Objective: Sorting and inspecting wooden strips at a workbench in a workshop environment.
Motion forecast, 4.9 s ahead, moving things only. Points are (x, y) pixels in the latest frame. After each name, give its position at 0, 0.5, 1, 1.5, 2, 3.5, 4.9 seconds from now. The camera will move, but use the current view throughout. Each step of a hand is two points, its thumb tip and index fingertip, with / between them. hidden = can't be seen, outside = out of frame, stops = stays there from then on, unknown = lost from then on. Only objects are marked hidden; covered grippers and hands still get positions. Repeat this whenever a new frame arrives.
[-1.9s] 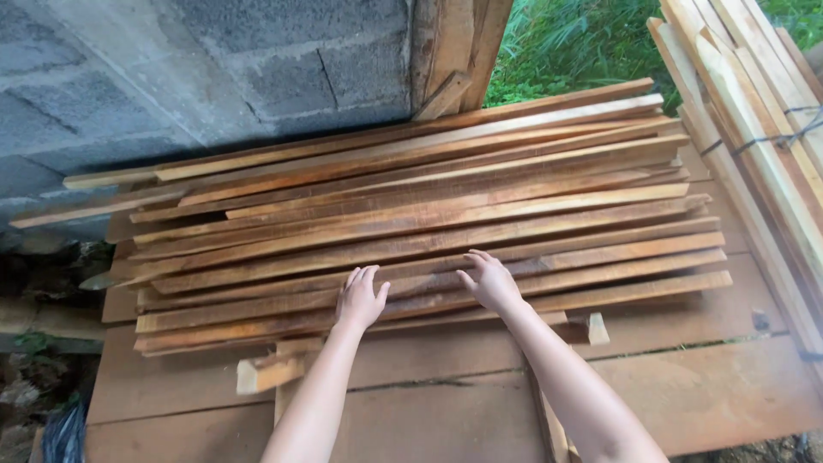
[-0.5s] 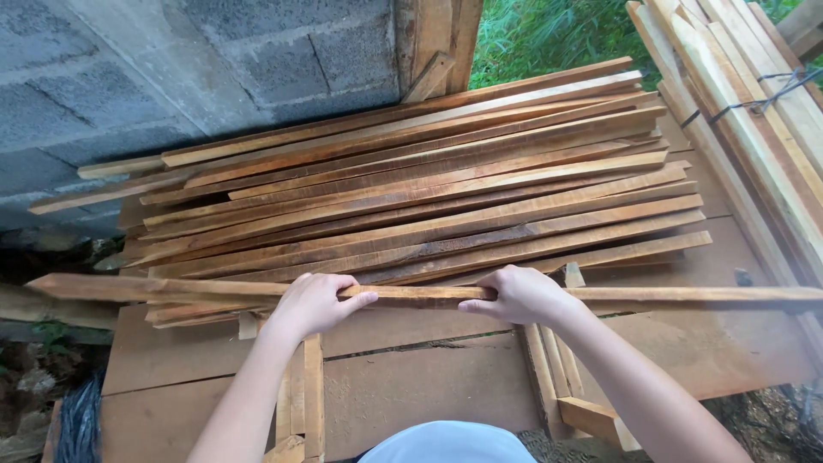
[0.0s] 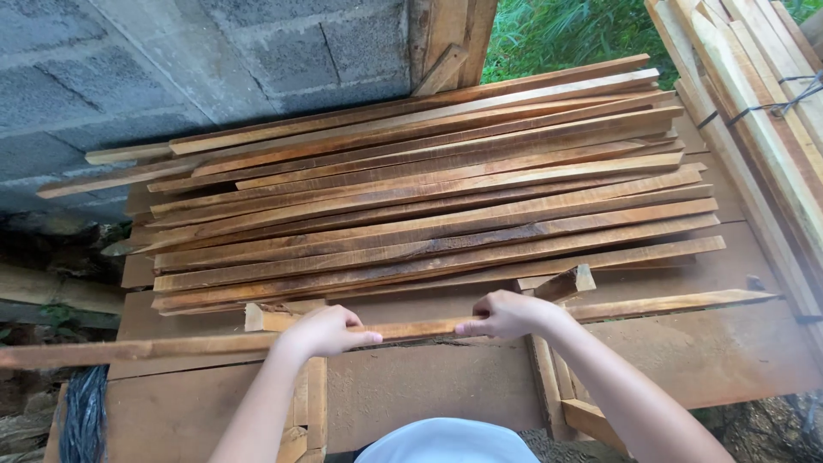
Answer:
brown wooden strip with whitish pointed tip: (418, 329) (434, 331) (432, 334) (443, 399) (442, 411) stops
long tan wooden strip with pointed ends: (411, 193) (411, 193) (411, 193) (411, 193) (411, 193) (418, 195) (430, 335)
left hand: (375, 337)/(360, 344) (371, 350)/(373, 329) (392, 348)/(380, 330) (397, 409)/(387, 393) (400, 419)/(391, 405) (386, 226)/(369, 202) (384, 346)/(372, 340)
right hand: (460, 331)/(485, 337) (444, 343)/(445, 324) (440, 344)/(445, 326) (451, 406)/(454, 388) (453, 416)/(458, 398) (441, 208)/(454, 182) (469, 337)/(487, 322)

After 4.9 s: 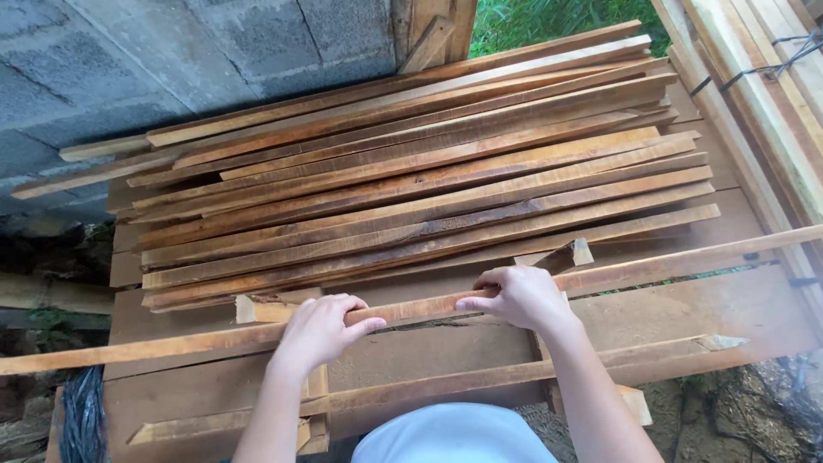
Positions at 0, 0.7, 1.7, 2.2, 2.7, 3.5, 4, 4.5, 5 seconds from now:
long tan wooden strip with pointed ends: (422, 309) (416, 317) (427, 371) (427, 371) (432, 380) stops
short pale yellow wooden strip: (450, 125) (450, 125) (450, 125) (450, 125) (450, 125) (446, 138) (457, 160) (402, 238) (420, 313)
left hand: (377, 322)/(364, 318) (388, 336)/(389, 315) (413, 390)/(395, 373) (411, 385)/(395, 376) (409, 259)/(412, 259) (373, 176)/(366, 160) (374, 183)/(369, 167) (378, 262)/(378, 234) (390, 346)/(370, 338)
right hand: (461, 309)/(478, 294) (451, 326)/(450, 302) (435, 379)/(450, 362) (434, 380)/(450, 365) (430, 237)/(434, 235) (431, 158)/(446, 137) (444, 175)/(446, 151) (398, 255)/(397, 229) (436, 330)/(461, 308)

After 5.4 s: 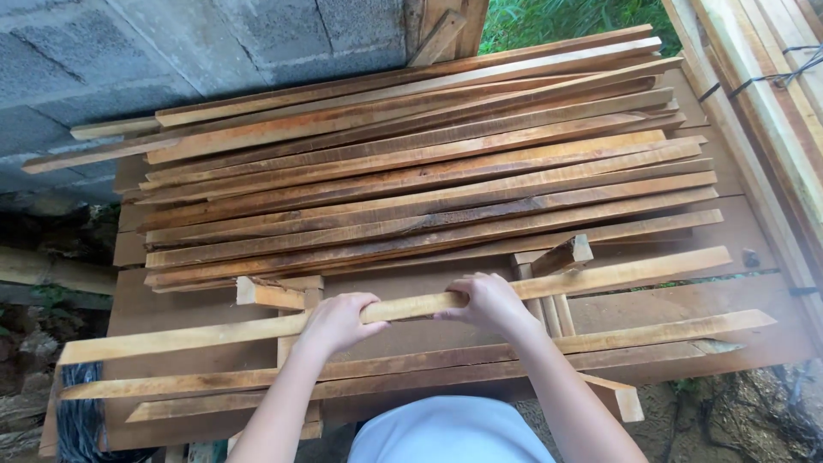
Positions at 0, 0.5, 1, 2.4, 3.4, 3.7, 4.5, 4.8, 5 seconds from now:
short pale yellow wooden strip: (411, 306) (409, 305) (424, 308) (424, 345) stops
orange wooden strip with angled end: (405, 107) (405, 107) (405, 107) (405, 107) (408, 102) (410, 108) (434, 282) (445, 287) (443, 291)
left hand: (381, 328)/(378, 310) (387, 322)/(390, 301) (422, 351)/(416, 342) (420, 365)/(400, 350) (367, 115)/(365, 98) (355, 129)/(353, 110) (397, 304)/(389, 285) (396, 312)/(396, 288) (395, 314)/(395, 293)
right hand: (439, 318)/(451, 299) (433, 315)/(439, 295) (418, 309)/(427, 302) (421, 344)/(438, 337) (447, 101)/(445, 82) (453, 108)/(453, 84) (462, 297)/(467, 267) (458, 300)/(458, 279) (453, 305)/(454, 285)

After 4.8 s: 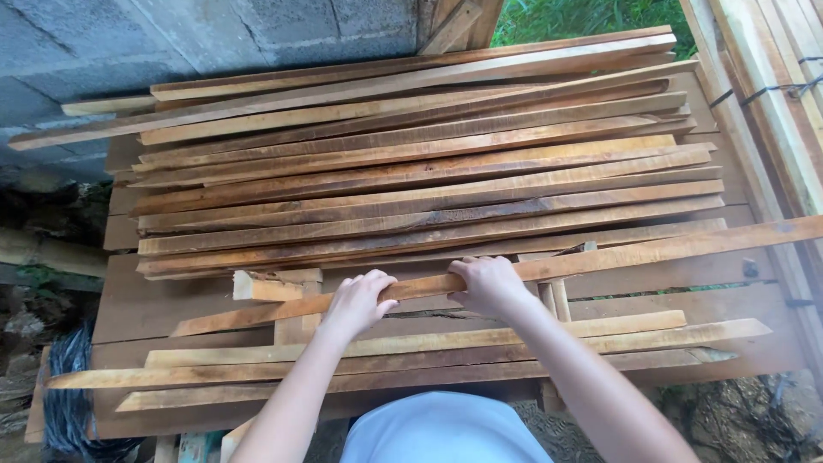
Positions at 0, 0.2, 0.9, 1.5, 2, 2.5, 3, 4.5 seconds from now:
orange wooden strip with angled end: (444, 284) (440, 286) (444, 282) (452, 304) (454, 312) (454, 312) (453, 308) (448, 314)
left hand: (393, 307)/(394, 283) (391, 309)/(392, 287) (395, 310)/(398, 290) (394, 325)/(393, 302) (406, 371)/(404, 341) (407, 380)/(405, 344) (406, 378)/(400, 344) (405, 379)/(398, 347)
right hand: (456, 298)/(457, 277) (451, 303)/(452, 283) (444, 304)/(441, 285) (431, 317)/(434, 301) (433, 325)/(434, 298) (428, 348)/(434, 301) (428, 321)/(441, 301) (412, 346)/(428, 303)

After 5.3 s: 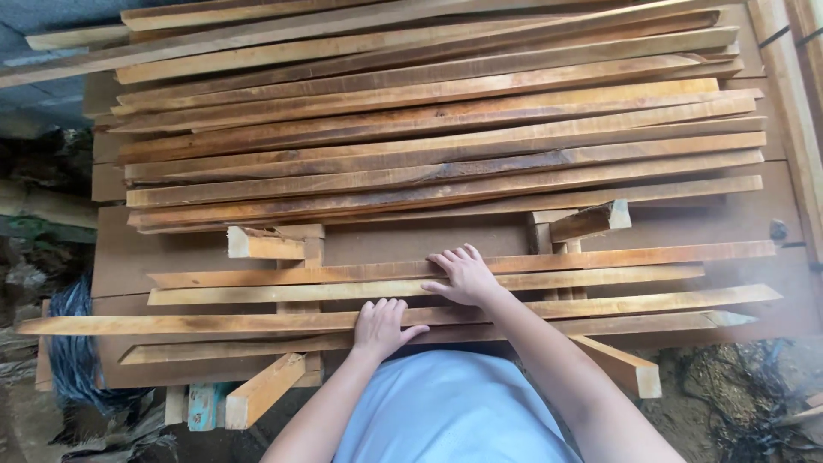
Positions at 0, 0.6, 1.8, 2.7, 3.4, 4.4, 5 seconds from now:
brown wooden strip with whitish pointed tip: (440, 334) (440, 334) (440, 334) (430, 324) (433, 300) (442, 274) (442, 274)
long tan wooden strip with pointed ends: (414, 316) (429, 306) (424, 262) stops
short pale yellow wooden strip: (427, 287) (432, 320) (432, 305) (431, 303) (439, 339) (438, 335) (435, 326)
orange wooden strip with angled end: (460, 268) (469, 293) (467, 284) stops
left hand: (423, 329)/(401, 312) (423, 319)/(403, 304) (410, 315)/(400, 275) (393, 338)/(393, 316) (395, 314)/(397, 296) (410, 337)/(394, 336) (404, 339)/(399, 319)
right hand: (424, 287)/(431, 259) (418, 301)/(431, 296) (436, 315)/(440, 274) (452, 334)/(466, 313) (457, 311)/(461, 289) (446, 340)/(472, 335) (447, 341)/(457, 316)

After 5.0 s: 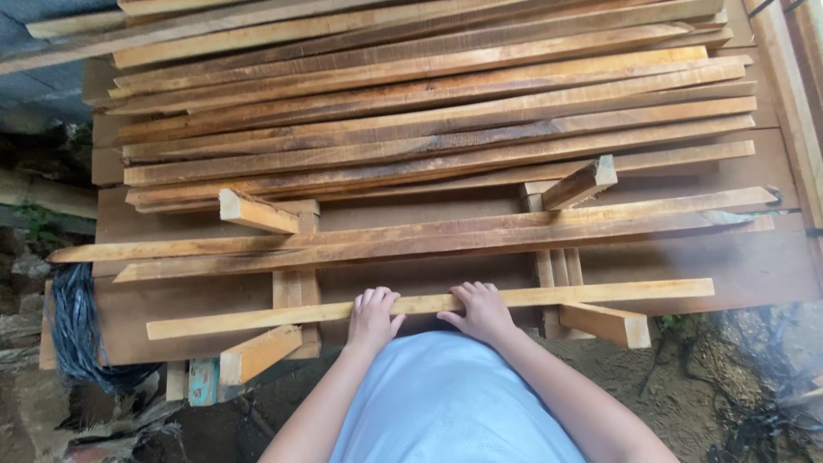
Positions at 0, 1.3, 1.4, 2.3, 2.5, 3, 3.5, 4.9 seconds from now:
brown wooden strip with whitish pointed tip: (435, 243) (430, 282) (431, 279) (428, 263) (431, 280) (422, 232) stops
orange wooden strip with angled end: (463, 251) (463, 251) (463, 251) (455, 258) (455, 290) (453, 285) (449, 286) (457, 286)
left hand: (401, 319)/(396, 299) (384, 297)/(381, 278) (385, 298)/(380, 279) (381, 279)/(375, 261) (379, 294)/(376, 278) (379, 251)/(373, 233) (405, 284)/(391, 293) (409, 290)/(388, 298)
right hand: (443, 317)/(452, 294) (456, 294)/(459, 274) (457, 291)/(459, 269) (454, 274)/(458, 253) (453, 291)/(457, 272) (450, 245)/(451, 221) (439, 280)/(464, 289) (438, 291)/(465, 289)

